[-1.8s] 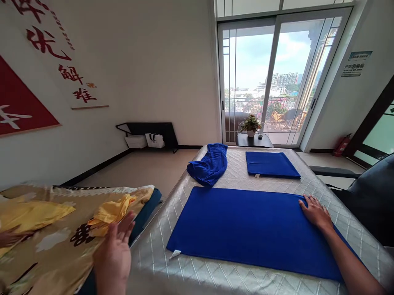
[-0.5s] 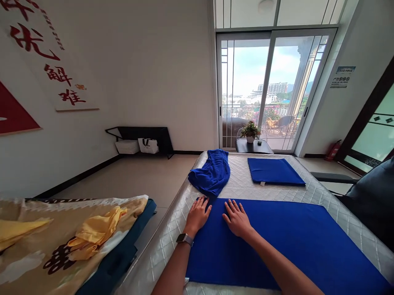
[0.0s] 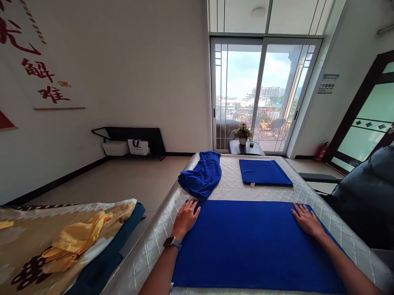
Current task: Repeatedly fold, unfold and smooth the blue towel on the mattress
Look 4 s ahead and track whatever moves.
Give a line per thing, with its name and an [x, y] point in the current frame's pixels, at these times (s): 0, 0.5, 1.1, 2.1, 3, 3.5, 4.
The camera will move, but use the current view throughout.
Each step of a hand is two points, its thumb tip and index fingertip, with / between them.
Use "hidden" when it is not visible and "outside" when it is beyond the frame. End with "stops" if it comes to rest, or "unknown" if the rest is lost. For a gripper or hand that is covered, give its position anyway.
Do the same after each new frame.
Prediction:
large blue towel: [259, 239] [259, 238] [258, 236] [253, 231] [253, 233] [257, 238] [256, 239]
left hand: [199, 208]/[198, 200] [199, 208]/[199, 201] [199, 208]/[199, 201] [198, 207]/[196, 201] [195, 207]/[195, 199] [203, 236]/[203, 221] [201, 236]/[197, 220]

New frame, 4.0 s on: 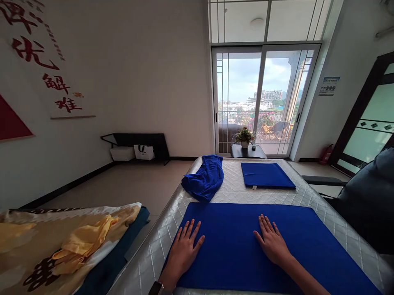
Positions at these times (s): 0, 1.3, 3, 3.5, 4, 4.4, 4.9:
left hand: [204, 238]/[201, 222] [202, 248]/[205, 229] [196, 264]/[195, 241] [199, 223]/[197, 214] [199, 210]/[198, 203] stops
right hand: [255, 232]/[259, 217] [243, 249]/[245, 229] [330, 277]/[324, 258] unknown

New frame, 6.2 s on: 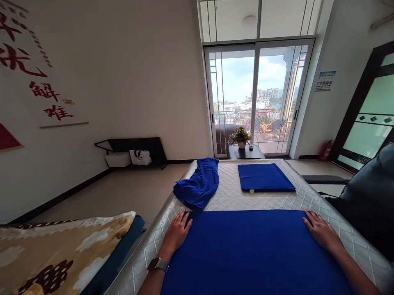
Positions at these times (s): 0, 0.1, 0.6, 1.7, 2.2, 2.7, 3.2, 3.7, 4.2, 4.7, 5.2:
large blue towel: [252, 250] [253, 251] [258, 257] [255, 253] [255, 251] [257, 255] [258, 257] [257, 253] [256, 252] [258, 255] [258, 257]
right hand: [306, 222]/[306, 211] [307, 223]/[306, 212] [293, 219]/[294, 213] [297, 222]/[300, 211] [303, 222]/[305, 212] [301, 222]/[301, 212] [217, 234]/[219, 219] [266, 225]/[267, 213] [307, 222]/[308, 213] [309, 225]/[308, 214] [219, 239]/[223, 223]

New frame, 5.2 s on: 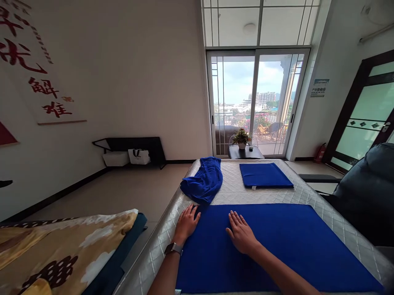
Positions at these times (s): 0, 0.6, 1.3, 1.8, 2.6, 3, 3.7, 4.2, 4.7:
right hand: [227, 227]/[230, 214] [280, 223]/[282, 211] [309, 224]/[309, 214] [252, 217]/[250, 207] [299, 213]/[300, 204] [298, 213]/[299, 204] [286, 219]/[285, 207] [273, 256]/[265, 238] [300, 213]/[298, 205]

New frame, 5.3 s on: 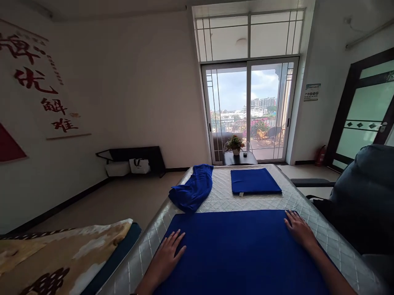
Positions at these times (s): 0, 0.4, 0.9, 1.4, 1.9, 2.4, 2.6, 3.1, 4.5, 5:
left hand: [183, 247]/[184, 234] [180, 256]/[182, 238] [181, 257]/[181, 239] [181, 257]/[180, 238] [180, 256]/[180, 238] [179, 260]/[181, 241] [179, 262]/[180, 242] [178, 261]/[180, 242] [170, 279]/[168, 256] [166, 277]/[168, 257]
right hand: [285, 221]/[285, 212] [281, 226]/[281, 215] [201, 254]/[212, 234] [279, 247]/[286, 232] [304, 249]/[309, 235] [228, 267]/[236, 246] [196, 283]/[209, 256] [259, 276]/[267, 254] [209, 267]/[218, 243] [176, 259]/[187, 240]

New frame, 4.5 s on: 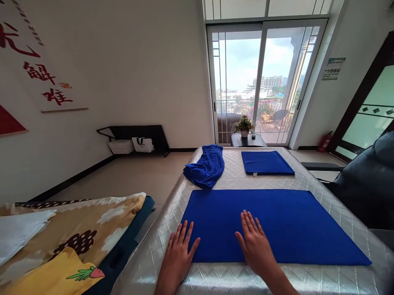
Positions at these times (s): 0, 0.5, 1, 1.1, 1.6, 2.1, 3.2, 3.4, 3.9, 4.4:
left hand: [197, 241]/[192, 222] [193, 239]/[192, 223] [193, 239]/[191, 222] [192, 239]/[191, 222] [189, 226]/[189, 215] [201, 196]/[199, 191] stops
right hand: [236, 233]/[240, 214] [202, 225]/[209, 211] [257, 219]/[259, 206] [270, 219]/[273, 206] [305, 224]/[308, 211] [307, 228]/[305, 215] [248, 199]/[250, 190] [272, 199]/[274, 190] [301, 198]/[302, 190] [302, 199]/[302, 191]

